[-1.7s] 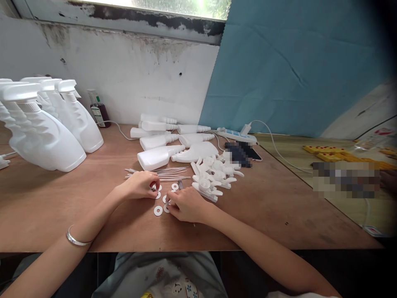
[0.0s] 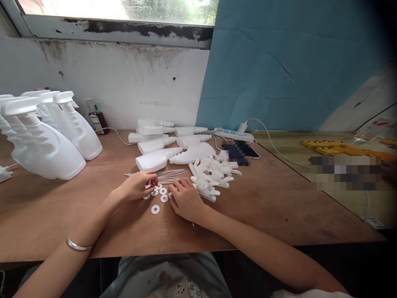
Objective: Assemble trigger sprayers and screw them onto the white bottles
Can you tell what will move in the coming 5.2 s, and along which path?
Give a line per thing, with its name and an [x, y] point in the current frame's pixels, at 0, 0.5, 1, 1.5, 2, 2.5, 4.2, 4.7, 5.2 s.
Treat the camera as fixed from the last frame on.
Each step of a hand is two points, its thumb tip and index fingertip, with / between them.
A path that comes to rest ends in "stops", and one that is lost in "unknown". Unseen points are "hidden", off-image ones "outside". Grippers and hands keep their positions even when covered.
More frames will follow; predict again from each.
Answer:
white plastic bottle: [53, 153] [53, 153] [53, 153] [53, 153] [53, 153] [52, 150] hidden [41, 193] [104, 144]
white trigger sprayer: [22, 107] [22, 107] [22, 107] [22, 107] [22, 107] [18, 106] [194, 253] [236, 220] [231, 212]
thin dip tube: hidden hidden hidden hidden hidden hidden [166, 231] [178, 186] [188, 148]
left hand: [154, 186]/[156, 187] [152, 184]/[156, 186] [157, 186]/[157, 187] [125, 177]/[130, 175] [49, 144]/[7, 144] [73, 155]/[49, 159] unknown
right hand: [171, 196]/[170, 193] [167, 199]/[167, 199] [166, 201]/[166, 200] [166, 201]/[166, 203] [164, 204]/[165, 208] [164, 204]/[165, 209] [182, 247]/[183, 254] [216, 203]/[225, 202] [215, 198]/[223, 192]

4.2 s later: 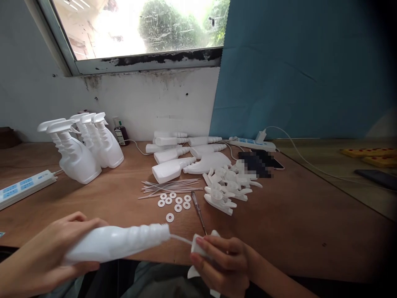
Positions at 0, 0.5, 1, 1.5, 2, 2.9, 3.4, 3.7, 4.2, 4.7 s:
white plastic bottle: hidden [81, 194] [127, 154] [168, 143] [175, 148] [176, 148] [171, 150] stops
white trigger sprayer: [207, 261] [250, 232] [246, 223] [241, 236] [248, 242] [243, 238] [244, 250] [219, 269] [214, 274] [277, 251]
thin dip tube: [180, 238] [191, 194] [201, 158] [197, 182] [187, 183] [187, 183] [171, 192] [130, 247] [109, 268] [79, 238]
right hand: [195, 257]/[197, 265] [230, 214]/[239, 213] [229, 209]/[237, 202] [226, 220]/[230, 217] [231, 227]/[227, 225] [227, 226]/[224, 222] [225, 236]/[227, 227] [211, 279]/[206, 267] [202, 281]/[195, 261] [238, 249]/[239, 235]

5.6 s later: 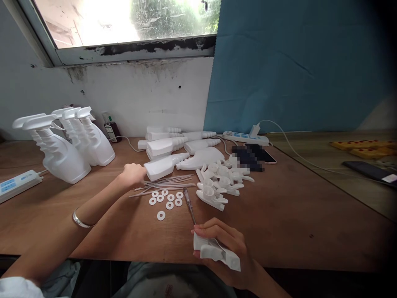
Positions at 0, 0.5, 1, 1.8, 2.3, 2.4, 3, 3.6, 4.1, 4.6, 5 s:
white trigger sprayer: [215, 251] [212, 255] [211, 257] [210, 258] [210, 258] [210, 258] [210, 258] [208, 248] stops
bundle of thin dip tubes: [163, 184] [162, 184] [162, 184] [158, 185] [158, 184] [158, 185] [157, 187] [155, 188] [151, 191] stops
left hand: [143, 185]/[141, 182] [151, 191]/[149, 181] [153, 188]/[151, 186] [149, 193]/[148, 187] [156, 187]/[153, 187] [156, 187]/[153, 186] [157, 192]/[155, 194] [152, 191]/[150, 184] [124, 206]/[122, 185] [123, 209]/[125, 183] [134, 205]/[136, 187]
right hand: [203, 252]/[196, 235] [198, 255]/[192, 237] [197, 258]/[191, 239] [196, 260]/[189, 241] [197, 260]/[191, 240] [197, 260]/[191, 240] [197, 260]/[190, 242] [190, 252]/[190, 233] [189, 254]/[189, 231] [190, 256]/[189, 231] [190, 257]/[189, 233]

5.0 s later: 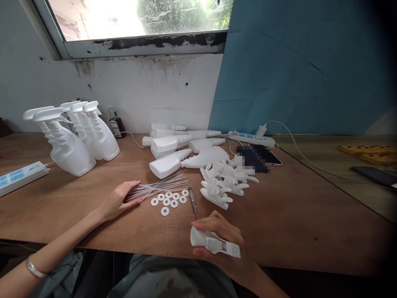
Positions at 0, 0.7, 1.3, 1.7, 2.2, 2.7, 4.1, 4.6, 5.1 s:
white trigger sprayer: [214, 243] [215, 242] [216, 243] [216, 243] [215, 243] [214, 241] [179, 234] [175, 239] [176, 248]
clear-handled screwdriver: [194, 204] [194, 204] [194, 204] [194, 204] [194, 204] [194, 204] [225, 206] [239, 255] [221, 281]
left hand: [139, 200]/[140, 182] [136, 188]/[136, 187] [152, 190]/[150, 187] [152, 189]/[152, 187] [145, 192]/[142, 191] [156, 192]/[152, 185] [184, 237]/[181, 232] [180, 239]/[181, 230] [184, 254]/[179, 242]
right hand: [196, 252]/[195, 228] [196, 249]/[196, 228] [197, 250]/[196, 228] [198, 249]/[197, 229] [197, 248]/[196, 228] [206, 270]/[196, 226] [214, 219]/[215, 198] [208, 251]/[213, 246] [199, 272]/[205, 275]

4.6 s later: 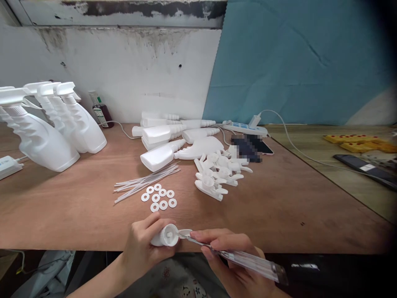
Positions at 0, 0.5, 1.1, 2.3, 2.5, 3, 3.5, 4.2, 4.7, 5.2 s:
white trigger sprayer: [169, 236] [171, 247] [172, 256] [174, 276] [173, 280] [173, 271] [168, 218] [191, 166] [192, 170] [192, 170]
clear-handled screwdriver: [242, 259] [221, 289] [224, 238] [218, 247] [220, 251] [232, 221] [221, 248] [192, 250] [186, 219] [181, 208]
white ring washer: hidden hidden hidden hidden hidden [187, 201] [179, 203] stops
left hand: [175, 236]/[175, 227] [178, 253]/[173, 239] [179, 262]/[173, 257] outside/[167, 281] outside/[166, 285] [177, 285]/[161, 271] [174, 221]/[174, 213] [193, 172]/[189, 164] [168, 168]/[166, 160] [87, 143]/[76, 147]
right hand: [205, 249]/[211, 248] [195, 273]/[202, 278] [200, 241]/[208, 240] [182, 273]/[191, 255] [180, 275]/[197, 271] [195, 202]/[205, 210] [199, 217]/[198, 227] [199, 220]/[190, 224] [207, 210]/[199, 209] [195, 214]/[186, 214]

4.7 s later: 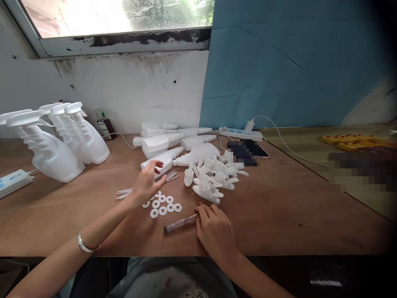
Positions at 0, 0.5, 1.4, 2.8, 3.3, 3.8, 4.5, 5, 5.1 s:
clear-handled screwdriver: [182, 222] [178, 210] stops
white plastic bottle: [77, 144] [77, 144] [106, 154] [83, 192] [125, 160] stops
white trigger sprayer: [59, 110] [59, 110] [152, 138] [216, 253] [201, 266] [201, 262] [190, 266] hidden hidden
thin dip tube: hidden hidden hidden [174, 193] [152, 209] [151, 209] [108, 247] [107, 240] [108, 230]
left hand: [166, 174]/[164, 167] [92, 154]/[82, 159] [111, 167]/[101, 162] [88, 182]/[95, 178] [123, 152]/[127, 159] [116, 146]/[114, 147] [172, 251]/[178, 249] [166, 258]/[175, 254] [168, 246]/[172, 251]
right hand: [204, 214]/[196, 213] [192, 217]/[183, 218] [195, 221]/[193, 206] [209, 232]/[205, 230] [206, 244]/[193, 243] [203, 243]/[190, 241] [184, 259]/[180, 248] [187, 270]/[178, 269] [185, 263]/[180, 268]

